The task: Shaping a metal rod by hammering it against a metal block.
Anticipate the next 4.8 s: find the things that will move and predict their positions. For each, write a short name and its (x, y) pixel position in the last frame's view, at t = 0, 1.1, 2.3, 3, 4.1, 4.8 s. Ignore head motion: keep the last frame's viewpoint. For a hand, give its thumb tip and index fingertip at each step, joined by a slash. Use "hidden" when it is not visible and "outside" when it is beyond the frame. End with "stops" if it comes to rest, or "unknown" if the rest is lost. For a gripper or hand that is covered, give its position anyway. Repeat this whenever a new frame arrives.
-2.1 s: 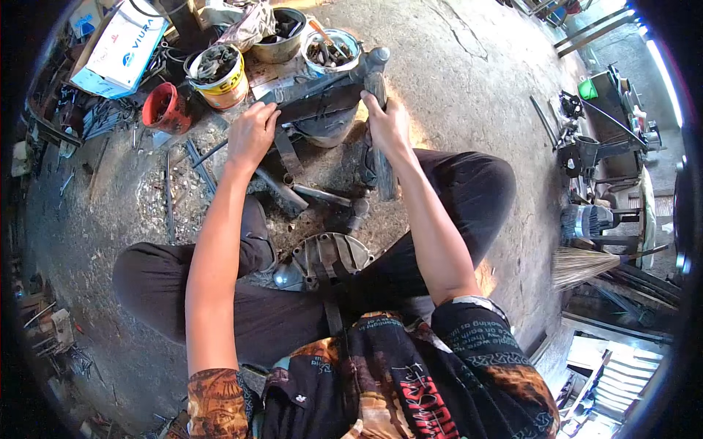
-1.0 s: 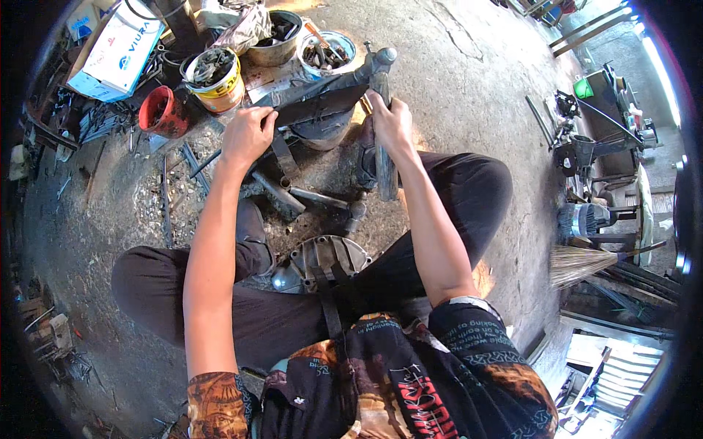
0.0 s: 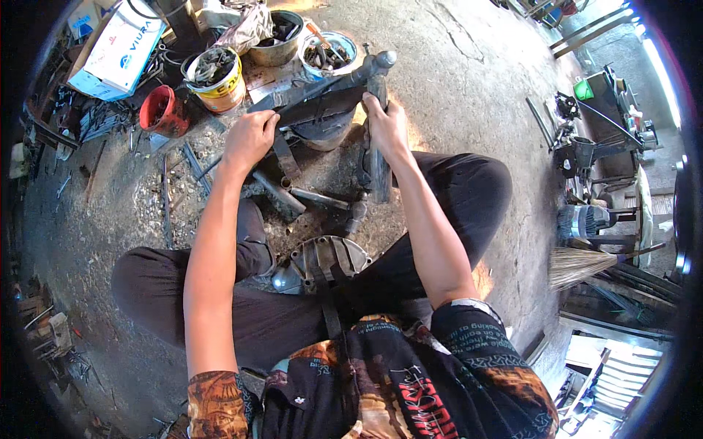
ball-peen hammer with wooden handle: (378, 112) (379, 111) (376, 110) (385, 97) (384, 95) (372, 105)
left hand: (277, 115)/(274, 116) (281, 117)/(275, 124) (283, 114)/(274, 120) (283, 111)/(275, 120) (286, 115)/(272, 131) (283, 113)/(272, 121)
right hand: (366, 95)/(372, 113) (366, 96)/(375, 113) (363, 98)/(373, 112) (376, 81)/(379, 89) (361, 83)/(373, 92) (359, 93)/(372, 104)

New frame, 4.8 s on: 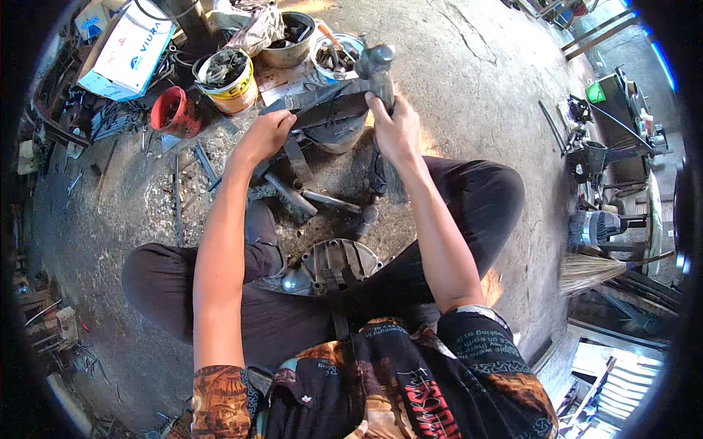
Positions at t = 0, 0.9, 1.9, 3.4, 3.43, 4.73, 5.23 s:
ball-peen hammer with wooden handle: (384, 110) (388, 113) (394, 114) (381, 115) (382, 112) (375, 178) (331, 161)
thin metal rod: (286, 121) (290, 121) (293, 121) (295, 124) (295, 123) (293, 101) (286, 106)
left hand: (295, 116)/(284, 124) (298, 119)/(289, 127) (301, 115)/(284, 134) (304, 118)/(284, 145) (304, 118)/(284, 146) (300, 98)/(283, 119) (291, 106)/(276, 129)
right hand: (371, 97)/(384, 108) (374, 100)/(388, 114) (384, 100)/(388, 117) (364, 103)/(383, 117) (367, 100)/(384, 114) (372, 150)/(365, 152) (341, 162)/(335, 165)

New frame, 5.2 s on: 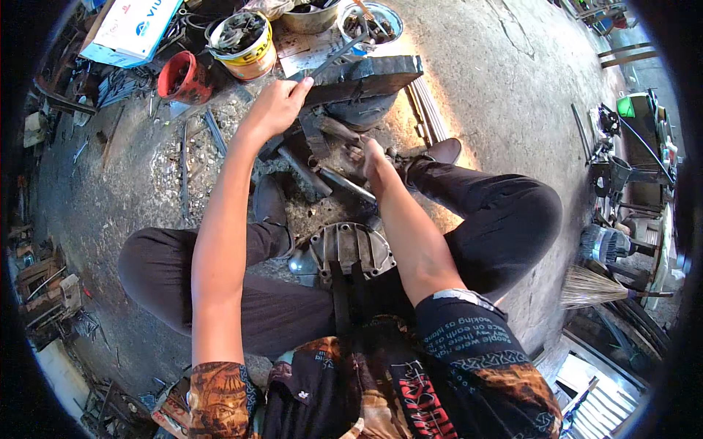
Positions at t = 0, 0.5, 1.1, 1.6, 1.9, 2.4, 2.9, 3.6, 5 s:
thin metal rod: (305, 80) (326, 61) (396, 100) (400, 109) (403, 113) (339, 78) (325, 67) (246, 83) (254, 86)
left hand: (311, 80)/(293, 105) (323, 63)/(325, 83) (384, 103)/(382, 130) (395, 124)/(392, 120) (400, 126)/(395, 119) (351, 82)/(344, 70) (308, 57)/(310, 43) (90, 77)/outside (89, 74)/(131, 8)
right hand: (361, 140)/(355, 142) (379, 61)/(362, 76) (530, 73)/(477, 4) (538, 80)/(490, 6) (540, 81)/(496, 6) (540, 74)/(548, 62) (337, 81)/(342, 65) (288, 122)/(293, 113) (277, 119)/(272, 116)

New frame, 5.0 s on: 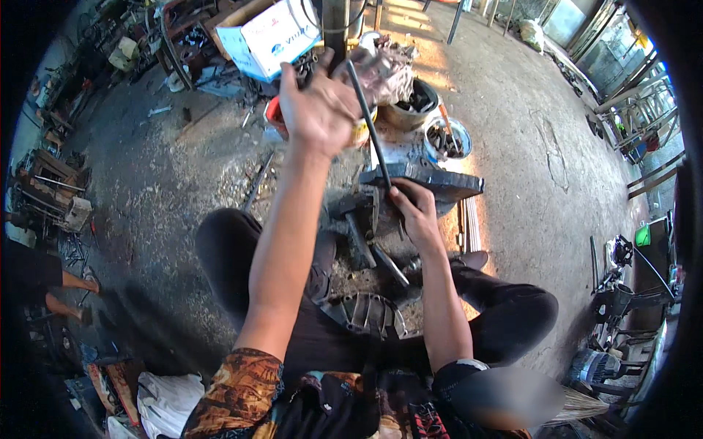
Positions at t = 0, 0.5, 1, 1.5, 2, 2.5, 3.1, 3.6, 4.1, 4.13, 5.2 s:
thin metal rod: (380, 159) (323, 208) (310, 195) (305, 196) hidden hidden hidden hidden hidden hidden hidden
thin metal rod: hidden hidden hidden hidden hidden hidden hidden hidden (470, 233) (470, 233) (527, 161)
left hand: (283, 66)/(340, 48) (254, 155)/(271, 153) (264, 186)/(278, 187) (266, 188)/(280, 191) (289, 155)/(298, 158) (413, 119)/(422, 126) (464, 218)/(465, 210) (459, 224)/(458, 216) (458, 224)/(457, 215) (458, 224)/(457, 215) (480, 55)/(498, 70)
right hand: (388, 189)/(382, 186) (325, 210)/(323, 216) (309, 206)/(311, 208) (307, 206)/(311, 207) (318, 184)/(320, 179) (500, 174)/(498, 167) (454, 259)/(460, 258) (456, 262)/(465, 256) (460, 263)/(468, 260) (460, 263)/(468, 260) (516, 166)/(508, 165)

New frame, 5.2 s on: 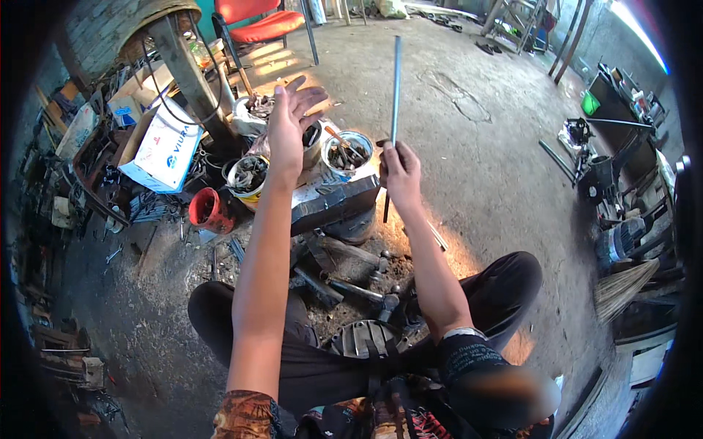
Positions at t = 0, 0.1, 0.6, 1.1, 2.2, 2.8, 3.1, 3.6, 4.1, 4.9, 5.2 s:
ball-peen hammer with wooden handle: (358, 255) (358, 255) (358, 255) (358, 255) (358, 255) (358, 255) (358, 255) (349, 250) (387, 247) (389, 211) (384, 206)
thin metal rod: (393, 134) (369, 136) (284, 181) (287, 182) (342, 183) (343, 195) (332, 189) (307, 224) (306, 221) (317, 230) (316, 232)
left hand: (274, 88)/(307, 82) (254, 85)/(295, 74) (184, 129)/(247, 87) (184, 129)/(251, 91) (320, 199)/(323, 202) (332, 209)/(331, 201) (325, 199)/(323, 194) (312, 224)/(307, 224) (310, 219)/(305, 224) (321, 229)/(315, 232) (320, 232)/(315, 238)
right hand: (385, 146)/(379, 150) (366, 156)/(359, 159) (300, 213)/(298, 203) (304, 209)/(293, 206) (492, 128)/(441, 85) (483, 127)/(435, 89) (446, 128)/(421, 117) (366, 247)/(356, 253) (396, 227)/(392, 229) (382, 206)/(390, 197) (375, 197)/(386, 192)

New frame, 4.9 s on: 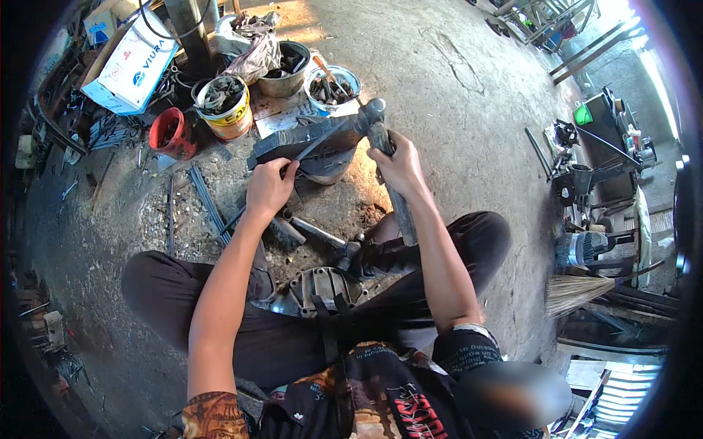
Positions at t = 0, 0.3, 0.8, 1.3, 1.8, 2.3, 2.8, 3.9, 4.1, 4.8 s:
ball-peen hammer with wooden handle: (386, 156) (380, 150) (400, 129) (390, 156) (390, 142) (389, 158) (387, 147) (391, 143) (374, 156) (379, 152)
right hand: (371, 149)/(380, 141) (364, 138)/(376, 135) (384, 112)/(396, 111) (375, 132)/(388, 147) (375, 119)/(390, 129) (373, 132)/(384, 151) (371, 123)/(387, 132) (376, 118)/(389, 130) (361, 130)/(381, 136) (361, 131)/(380, 139)

